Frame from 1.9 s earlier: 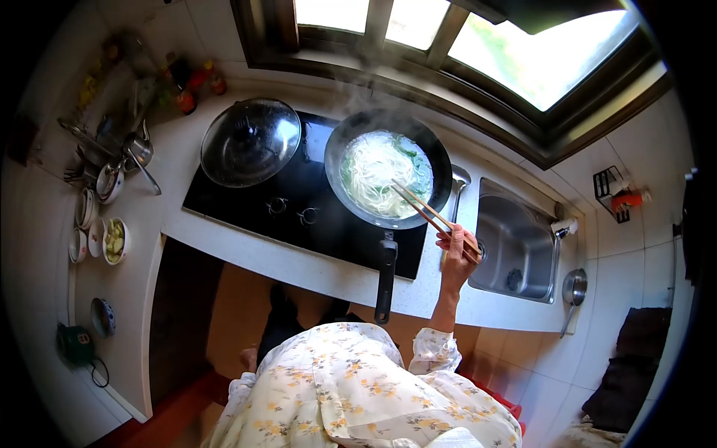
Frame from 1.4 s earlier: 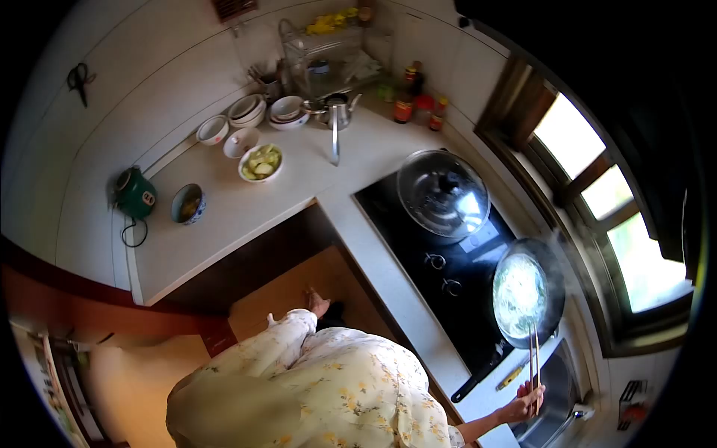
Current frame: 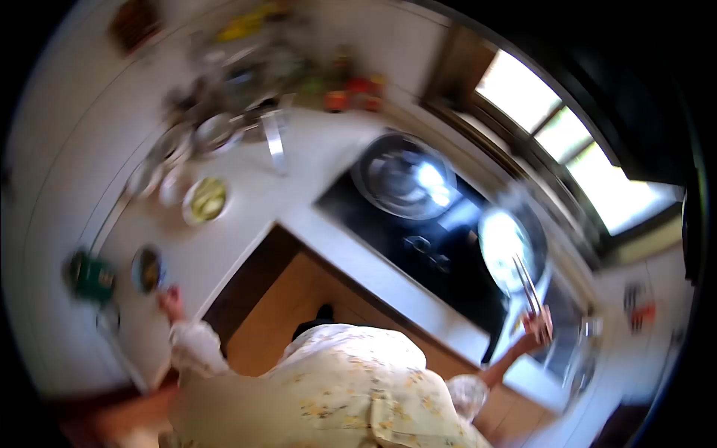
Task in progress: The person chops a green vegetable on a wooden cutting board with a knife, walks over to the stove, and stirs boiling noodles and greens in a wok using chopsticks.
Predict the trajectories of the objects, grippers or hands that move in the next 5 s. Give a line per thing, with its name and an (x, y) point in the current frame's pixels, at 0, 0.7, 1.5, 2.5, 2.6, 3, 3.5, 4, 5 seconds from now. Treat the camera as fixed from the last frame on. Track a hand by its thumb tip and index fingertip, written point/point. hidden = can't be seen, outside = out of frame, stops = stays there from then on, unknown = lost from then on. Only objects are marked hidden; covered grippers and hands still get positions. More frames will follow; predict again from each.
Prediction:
pair of wooden chopsticks: (531, 293) (531, 309) (529, 307) (545, 305) (544, 301) (543, 286) (534, 280) (547, 276) (544, 279)
blue patterned bowl: (148, 270) (153, 268) (154, 273) (163, 280) stops
left hand: (175, 286)/(162, 284) (178, 267)/(160, 264) (178, 273)/(160, 268) (193, 288)/(176, 277) (204, 286)/(192, 284) (291, 303)/(290, 305) (300, 312)/(300, 314) (306, 312)/(306, 316) (341, 298)/(338, 303)
right hand: (542, 305)/(540, 300) (541, 328)/(533, 325) (539, 323)/(531, 321) (559, 314)/(550, 313) (559, 309)/(549, 308) (557, 289)/(547, 289) (545, 290)/(541, 288) (559, 282)/(551, 282) (553, 278)/(546, 284)

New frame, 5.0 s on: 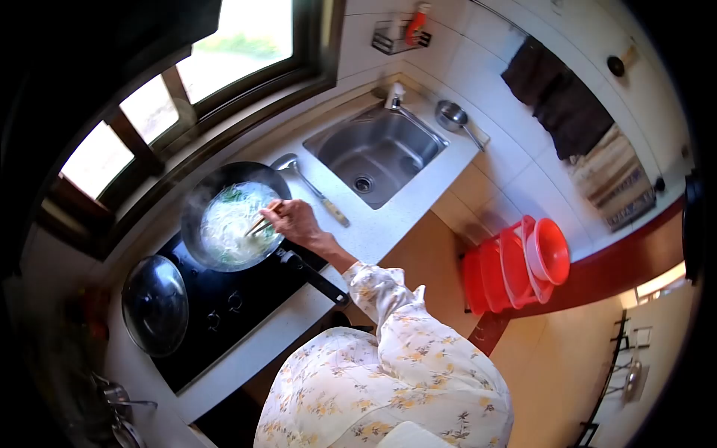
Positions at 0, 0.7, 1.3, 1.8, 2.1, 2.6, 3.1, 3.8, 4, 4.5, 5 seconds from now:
pair of wooden chopsticks: (264, 220) (253, 192) (269, 222) (266, 238) (237, 254) (196, 428) outside outside outside stops
left hand: (265, 387)/(270, 390) (291, 407)/(294, 412) (289, 413)/(294, 417) (287, 422)/(288, 424) (275, 431)/(278, 432) outside outside outside outside/(370, 445) outside/(365, 445) outside/(381, 445)
right hand: (266, 208)/(275, 214) (250, 186)/(249, 193) (262, 217)/(267, 219) (273, 237)/(271, 229) (257, 259)/(257, 248) (182, 413)/(189, 414) outside outside outside outside outside

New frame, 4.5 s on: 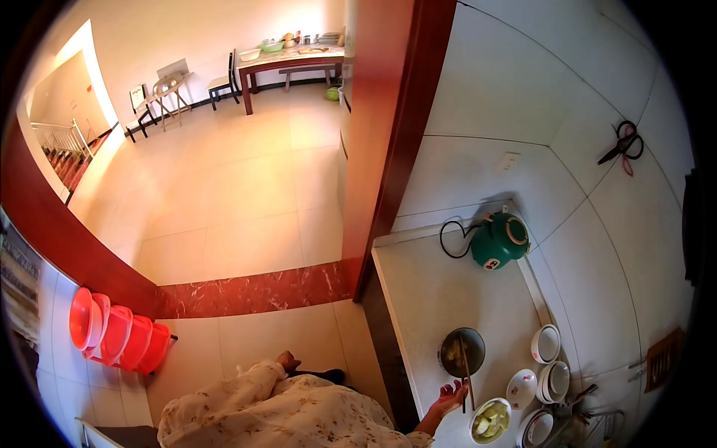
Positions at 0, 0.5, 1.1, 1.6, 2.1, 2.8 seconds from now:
left hand: (298, 363)/(290, 367) (286, 359)/(277, 356) (223, 319)/(221, 320) (242, 196)/(238, 199) (223, 186)/(221, 188) (249, 93)/(248, 95)
right hand: (469, 385)/(467, 380) (445, 391)/(437, 385) (310, 231)/(303, 238) (311, 160)/(308, 168) (275, 94)/(272, 99) (299, 75)/(299, 76)

